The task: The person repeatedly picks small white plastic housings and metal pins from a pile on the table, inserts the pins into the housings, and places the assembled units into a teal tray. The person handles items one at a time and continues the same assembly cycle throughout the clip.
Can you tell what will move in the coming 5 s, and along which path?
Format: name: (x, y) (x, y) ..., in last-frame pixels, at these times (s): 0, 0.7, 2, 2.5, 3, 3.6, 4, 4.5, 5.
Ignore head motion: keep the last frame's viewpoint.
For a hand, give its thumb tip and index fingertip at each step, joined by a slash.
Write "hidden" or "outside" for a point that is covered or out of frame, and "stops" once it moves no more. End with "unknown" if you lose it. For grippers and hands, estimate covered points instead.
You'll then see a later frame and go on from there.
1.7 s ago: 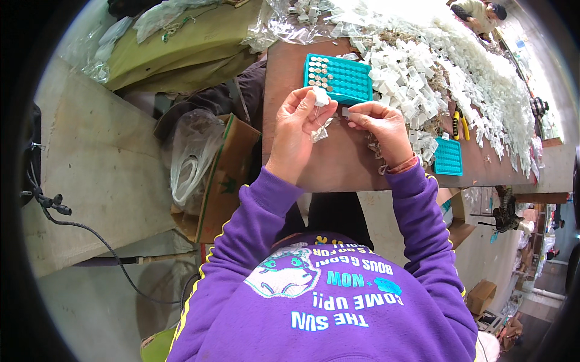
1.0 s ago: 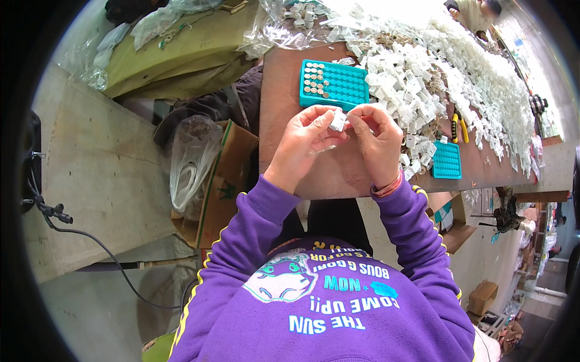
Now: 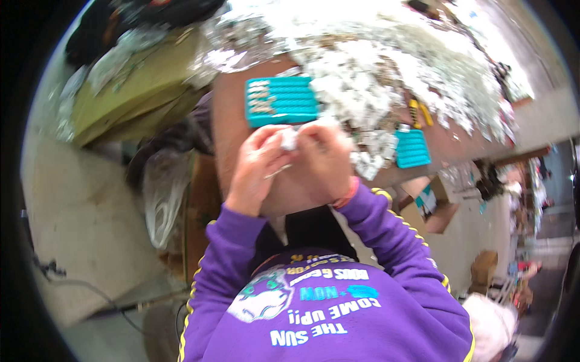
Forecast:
white plastic housing: (288, 138) (268, 139) (283, 140) (305, 149) hidden hidden hidden hidden hidden
coiled LED wire with metal contacts: hidden hidden hidden hidden hidden (273, 63) (311, 141) (308, 157) (299, 171)
coiled LED wire with metal contacts: (337, 167) (337, 167) (337, 167) (337, 167) (337, 167) (335, 167) (333, 167) (336, 180) (336, 180)
left hand: (277, 133)/(286, 130) (250, 134)/(257, 128) (273, 137)/(281, 132) (297, 145)/(300, 139) (290, 72)/(280, 67) (281, 50)/(276, 43) (286, 125)/(291, 117) (291, 128)/(298, 124) (298, 137)/(306, 135)
right hand: (302, 140)/(303, 138) (279, 140)/(285, 138) (297, 140)/(297, 135) (316, 140)/(318, 132) (352, 168)/(352, 165) (322, 146)/(332, 146) (313, 125)/(307, 127) (318, 137)/(304, 143) (320, 158)/(317, 153)

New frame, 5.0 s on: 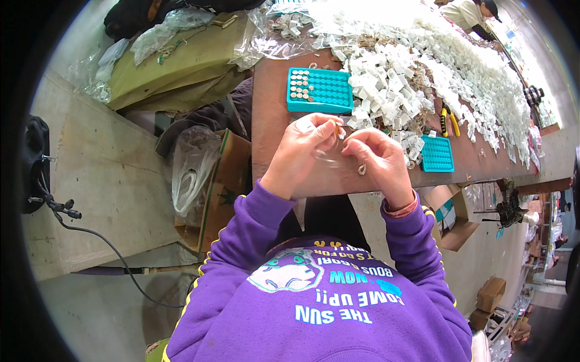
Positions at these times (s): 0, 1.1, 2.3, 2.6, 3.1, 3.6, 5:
white plastic housing: hidden hidden (328, 136) (332, 145) (341, 150) (327, 140) (281, 93)
coiled LED wire with metal contacts: (328, 156) (337, 169) (359, 169) (353, 188) (349, 194) (342, 161) (300, 124)
left hand: (332, 123)/(339, 124) (342, 132)/(350, 136) (334, 151)/(329, 130) (334, 162)/(326, 145) (340, 166)/(331, 159) (328, 153)/(319, 149) (274, 99)/(278, 96)
right hand: (350, 146)/(347, 142) (351, 149)/(351, 131) (347, 144)/(340, 144) (342, 160)/(340, 155) (346, 159)/(346, 163) (341, 163)/(343, 162) (319, 88)/(320, 84)

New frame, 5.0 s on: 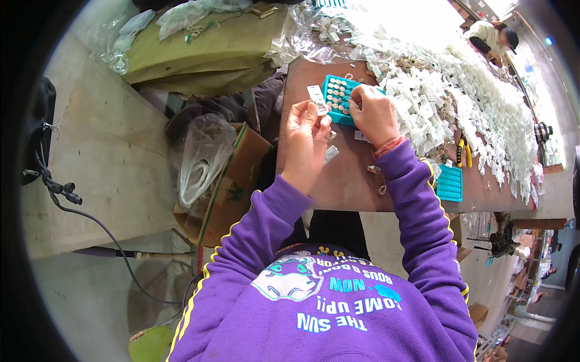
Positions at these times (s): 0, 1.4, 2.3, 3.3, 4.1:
white plastic housing: (317, 100) (333, 101) (352, 114) (333, 107) (344, 118)
coiled LED wire with metal contacts: (331, 135) (337, 137) (339, 148) (330, 142) (335, 151)
silver button battery: (350, 100) hidden (351, 116) (336, 117) (343, 129)
left hand: (309, 104)/(313, 102) (323, 105)/(328, 102) (340, 114)/(342, 113) (325, 109)/(328, 106) (335, 116)/(338, 117)
right hand: (352, 100)/(354, 96) (350, 83)/(350, 77) (358, 116)/(357, 110) (347, 111)/(351, 111) (351, 121)/(352, 117)

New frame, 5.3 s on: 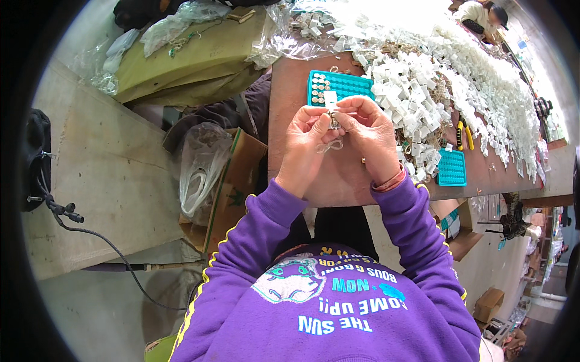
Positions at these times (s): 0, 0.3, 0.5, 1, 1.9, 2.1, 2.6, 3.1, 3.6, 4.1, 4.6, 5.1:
white plastic housing: (332, 109) (335, 109) (334, 110) (355, 132) (364, 152) (345, 163) (292, 139) (319, 137) (321, 142) (329, 145) (332, 151) (332, 149)
coiled LED wire with metal contacts: (330, 146) (330, 147) (330, 147) (345, 161) (358, 172) (348, 191) (297, 169) (323, 164) (321, 166) (319, 171) stops
small clear plastic tab: hidden hidden hidden hidden hidden hidden hidden (340, 133) (345, 132) (340, 145) stops
silver button battery: (333, 124) (335, 125) (340, 128) (355, 136) hidden hidden hidden hidden hidden hidden hidden hidden
silver button battery: (333, 117) (335, 117) (341, 120) (356, 131) hidden hidden hidden hidden hidden hidden hidden hidden
left hand: (323, 114)/(327, 113) (325, 114)/(327, 111) (327, 116)/(330, 113) (340, 122)/(354, 119) (352, 149)/(362, 142) (332, 157)/(344, 148) (282, 142)/(284, 130) (310, 139)/(312, 126) (309, 141)/(311, 130) (316, 141)/(327, 134) (321, 143)/(332, 137) (321, 142)/(332, 137)
right hand: (339, 115)/(338, 106) (339, 119)/(341, 99) (336, 121)/(342, 97) (358, 128)/(358, 111) (366, 157)/(365, 144) (349, 171)/(348, 152) (326, 159)/(320, 146) (347, 140)/(346, 135) (352, 133)/(349, 130) (349, 147)/(346, 142) (342, 153)/(331, 139) (345, 149)/(345, 142)

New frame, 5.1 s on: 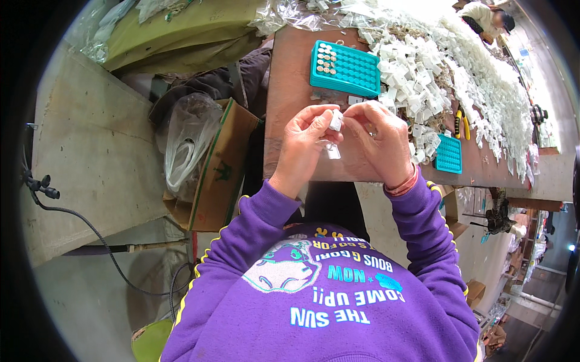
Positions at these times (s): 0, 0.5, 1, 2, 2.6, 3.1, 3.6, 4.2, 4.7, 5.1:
coiled LED wire with metal contacts: (341, 43) (341, 43) (341, 43) (341, 43) (337, 31) (384, 153) (387, 180) (393, 185) (392, 192) (382, 190)
left hand: (325, 112)/(336, 108) (322, 112)/(331, 108) (317, 114)/(328, 112) (338, 35)/(350, 16) (338, 24)/(338, 22) (380, 141)/(378, 138) (382, 139)/(389, 135) (392, 146)/(398, 144) (396, 151)/(402, 155) (380, 149)/(387, 153)
right hand: (350, 121)/(351, 114) (346, 123)/(346, 121) (341, 124)/(343, 121) (378, 171)/(380, 165) (394, 186)/(397, 182) (392, 136)/(382, 124) (396, 165)/(387, 169) (396, 183)/(387, 178) (417, 168)/(418, 159) (401, 160)/(401, 153)

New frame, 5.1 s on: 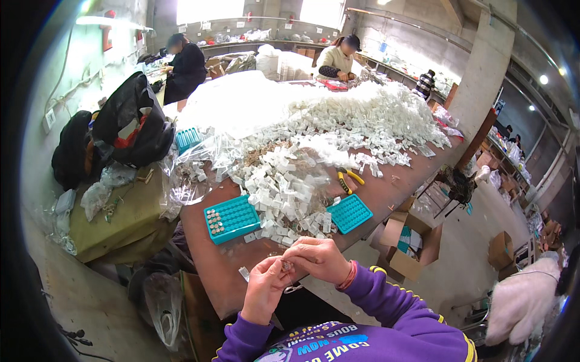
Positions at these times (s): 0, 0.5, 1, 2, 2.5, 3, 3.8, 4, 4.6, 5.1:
white plastic housing: hidden hidden hidden hidden (273, 250) (250, 255) (244, 267) (249, 268) (238, 250) (243, 255)
coiled LED wire with metal contacts: (293, 286) (288, 279) (293, 267) (305, 272) (293, 258) (273, 275) (277, 290) (275, 298) (271, 258) (273, 260)
left hand: (276, 261)/(285, 259) (272, 261)/(279, 256) (275, 265)/(275, 263) (270, 207)/(267, 202) (259, 252)/(264, 248) (260, 265)/(245, 245) (253, 275)/(235, 262) (256, 279)/(243, 270) (241, 258)/(236, 258) (246, 256)/(241, 258)
right hand: (291, 259)/(286, 256) (281, 265)/(276, 254) (284, 266)/(284, 259) (300, 262)/(299, 256) (283, 235)/(280, 235) (258, 253)/(254, 255) (254, 272)/(256, 274) (258, 275)/(259, 278) (264, 236)/(258, 257) (258, 257)/(259, 254)

